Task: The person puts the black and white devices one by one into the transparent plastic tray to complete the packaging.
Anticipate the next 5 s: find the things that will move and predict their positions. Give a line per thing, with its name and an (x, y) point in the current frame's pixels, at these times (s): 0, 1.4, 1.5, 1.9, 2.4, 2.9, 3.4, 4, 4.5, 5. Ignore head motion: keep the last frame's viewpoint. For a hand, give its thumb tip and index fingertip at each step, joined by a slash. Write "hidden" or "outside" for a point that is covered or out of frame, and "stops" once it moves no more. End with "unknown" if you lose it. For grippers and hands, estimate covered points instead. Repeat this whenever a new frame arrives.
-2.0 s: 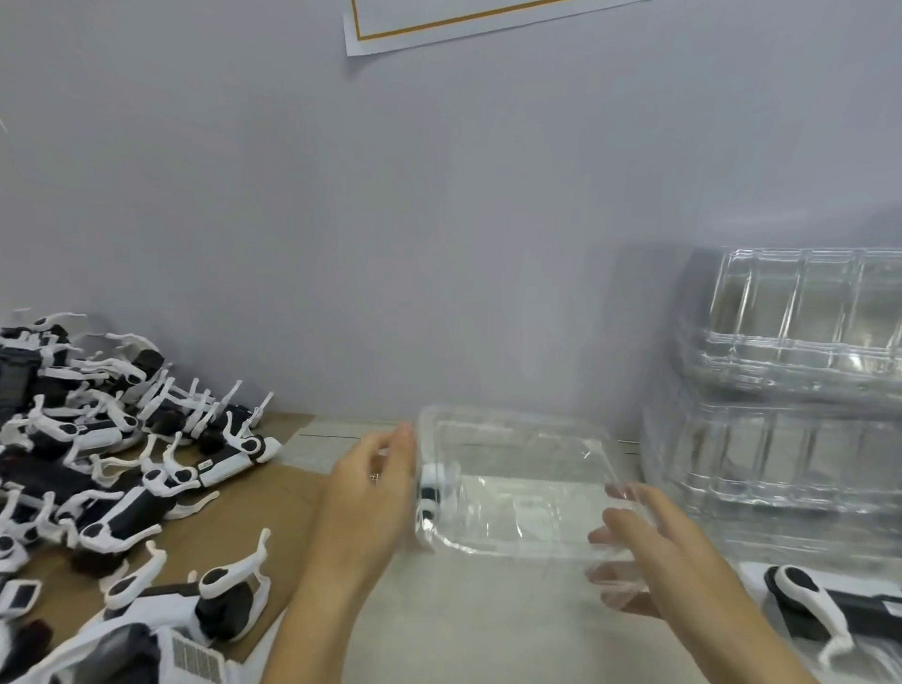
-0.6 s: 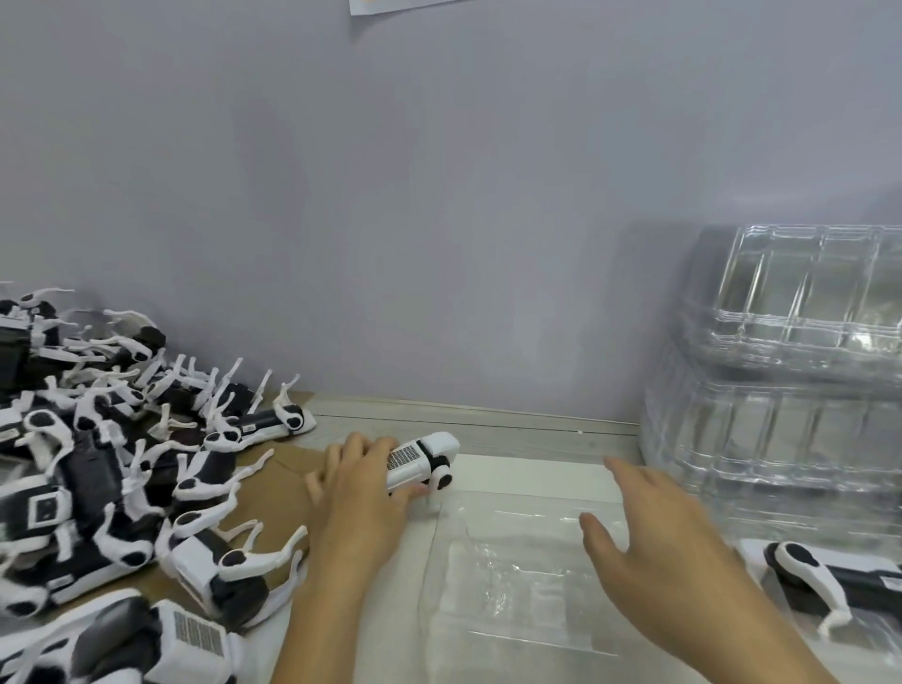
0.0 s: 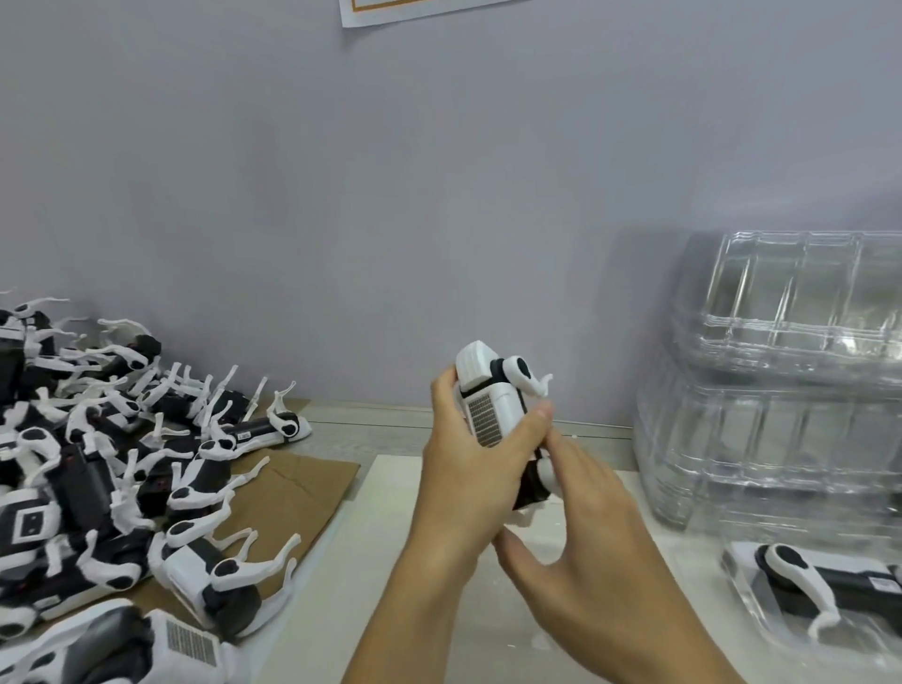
clear plastic tray: (510, 621) (510, 621) (510, 621) (529, 615) (526, 614) (532, 610) (539, 607) (544, 603) (548, 599) (542, 605)
black and white robot dog: (500, 420) (582, 459) (582, 463) (543, 519) (532, 544) (529, 559) (530, 561) (535, 562) (520, 568) (534, 564)
left hand: (550, 399)/(494, 360) (498, 410)/(494, 395) (457, 452)/(459, 424) (478, 526)/(487, 505) (464, 521)/(490, 503) (459, 513)/(482, 498) (454, 512)/(476, 495) (453, 515)/(477, 498) (460, 512)/(477, 499) (460, 513)/(480, 495)
right hand: (479, 529)/(503, 404) (574, 493)/(567, 466) (575, 494)/(568, 476) (545, 533)/(546, 523) (541, 543)/(526, 490) (529, 556)/(511, 497) (573, 550)/(595, 585) (577, 561)/(581, 554) (475, 553)/(505, 589) (544, 514)/(542, 505)

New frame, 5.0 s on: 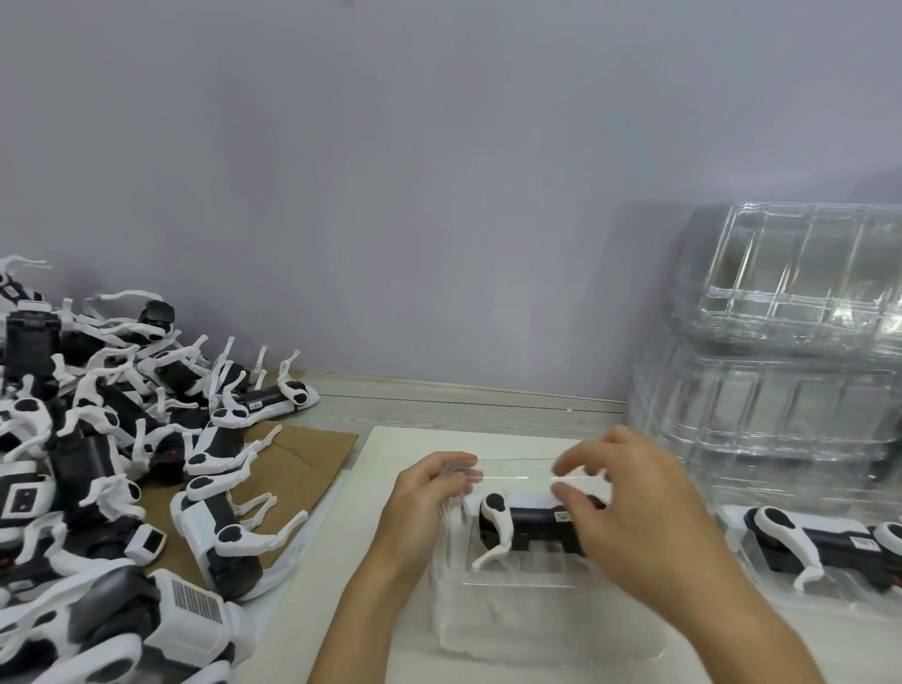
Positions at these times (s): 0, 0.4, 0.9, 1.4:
clear plastic tray: (547, 561) (549, 561) (550, 560) (531, 541)
black and white robot dog: (540, 523) (544, 526) (528, 529) (524, 513)
left hand: (462, 479)/(481, 463) (462, 481)/(481, 464) (466, 479)/(480, 463) (448, 463)/(465, 441)
right hand: (547, 478)/(545, 470) (585, 488)/(602, 503) (488, 493)/(474, 505) (562, 479)/(595, 439)

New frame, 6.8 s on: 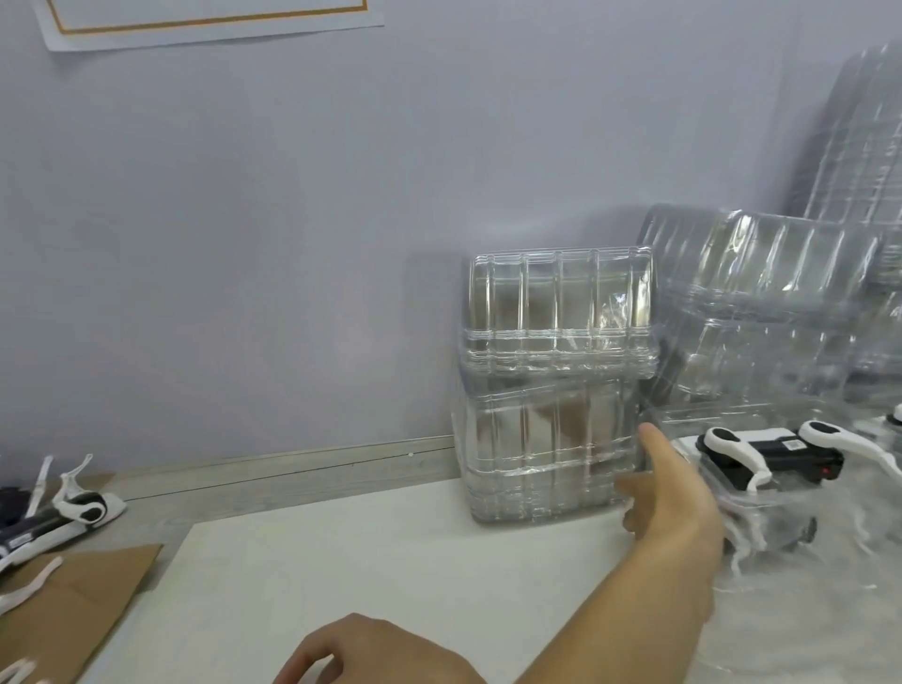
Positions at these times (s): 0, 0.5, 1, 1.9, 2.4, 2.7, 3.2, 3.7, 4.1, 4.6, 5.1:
clear plastic tray: (560, 289) (560, 289) (557, 275) (551, 232) (503, 154) (393, 139) (317, 488) (333, 484) stops
clear plastic tray: hidden hidden hidden hidden hidden hidden (548, 265) (553, 266) (494, 158) (325, 594) (320, 627)

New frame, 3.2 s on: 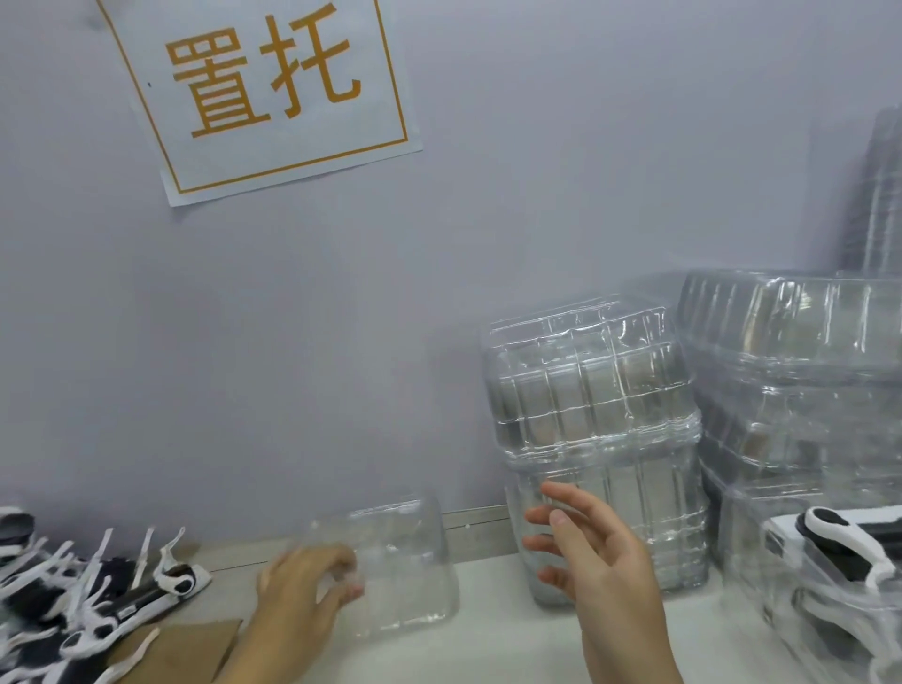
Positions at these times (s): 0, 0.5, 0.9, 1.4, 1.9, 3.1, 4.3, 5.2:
clear plastic tray: (378, 567) (391, 555) stops
clear plastic tray: (585, 346) (589, 348) (521, 272) outside outside stops
black and white robot dog: (141, 601) (141, 601) (141, 601) (141, 601) (141, 601) (141, 601) (241, 524) (480, 548)
left hand: (372, 586)/(379, 563) (591, 355)/(562, 318) (447, 275)/(450, 274) (349, 643)/(349, 620) (322, 624)/(300, 581) (258, 565)/(258, 573) (204, 455)/(213, 459) (308, 550)/(318, 551)
right hand: (549, 517)/(535, 493) (546, 529)/(528, 507) (552, 530)/(535, 510) (571, 482)/(557, 473) (565, 481)/(569, 458) (483, 612)/(477, 579) (492, 588)/(477, 574) (481, 574)/(470, 545)

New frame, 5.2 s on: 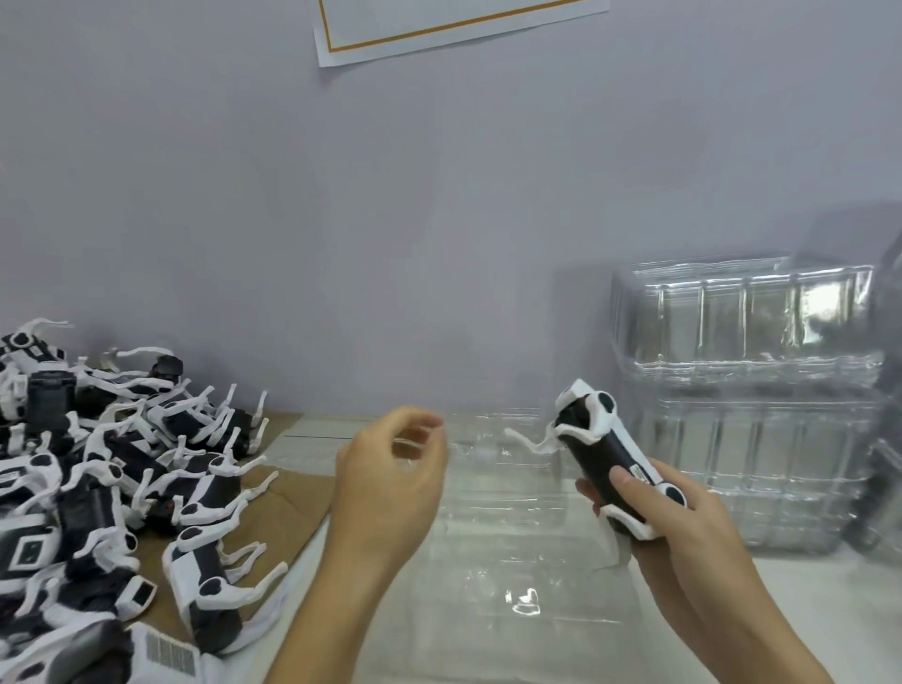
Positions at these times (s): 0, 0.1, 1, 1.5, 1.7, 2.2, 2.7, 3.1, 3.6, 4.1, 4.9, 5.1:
clear plastic tray: (524, 592) (524, 592) (531, 594) (531, 590) (537, 588) (534, 589) (538, 589) (540, 587) (544, 580) (545, 586) (529, 587) (529, 587)
black and white robot dog: (613, 458) (604, 459) (536, 486) (528, 513) (530, 514) (529, 541) (532, 543) (537, 544) (510, 550) (531, 552) stops
left hand: (440, 423)/(449, 426) (420, 464)/(423, 451) (440, 503)/(460, 474) (442, 502)/(462, 475) (448, 501)/(468, 475) (450, 501)/(470, 475) (446, 505)/(470, 474) (447, 505)/(469, 474) (465, 502)/(479, 477) (463, 505)/(478, 478) (503, 517)/(472, 491) (503, 516)/(471, 489)
right hand: (612, 483)/(593, 456) (608, 486)/(584, 456) (564, 501)/(536, 491) (557, 525)/(546, 516) (571, 519)/(548, 521) (560, 540)/(555, 549) (553, 555)/(534, 504) (575, 531)/(575, 522) (489, 527)/(489, 546) (540, 494)/(529, 487) (565, 515)/(600, 502) (565, 516)/(600, 500)

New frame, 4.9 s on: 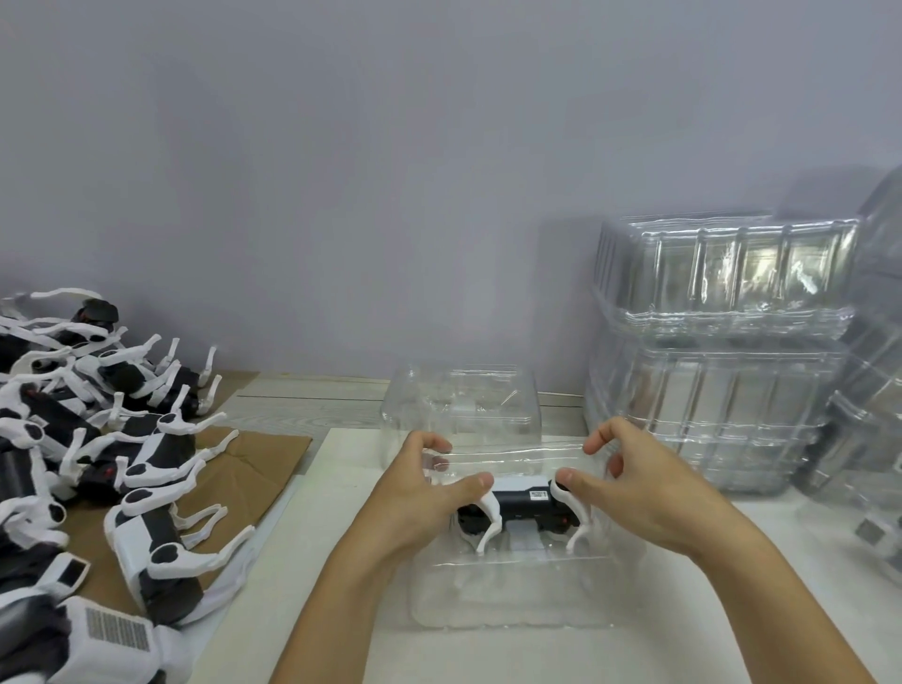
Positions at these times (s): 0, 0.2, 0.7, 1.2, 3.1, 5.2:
clear plastic tray: (517, 536) (516, 536) (538, 539) (539, 486) (496, 425) hidden
black and white robot dog: (519, 508) (517, 508) (528, 505) (526, 470) (517, 390) hidden
left hand: (489, 469)/(455, 445) (487, 469)/(452, 444) (558, 617)/(541, 433) (544, 550)/(526, 391) (501, 449)/(501, 370) unknown
right hand: (551, 466)/(585, 453) (551, 467)/(584, 450) (549, 469)/(573, 439) (563, 448)/(563, 400) (663, 337)/(618, 323) unknown

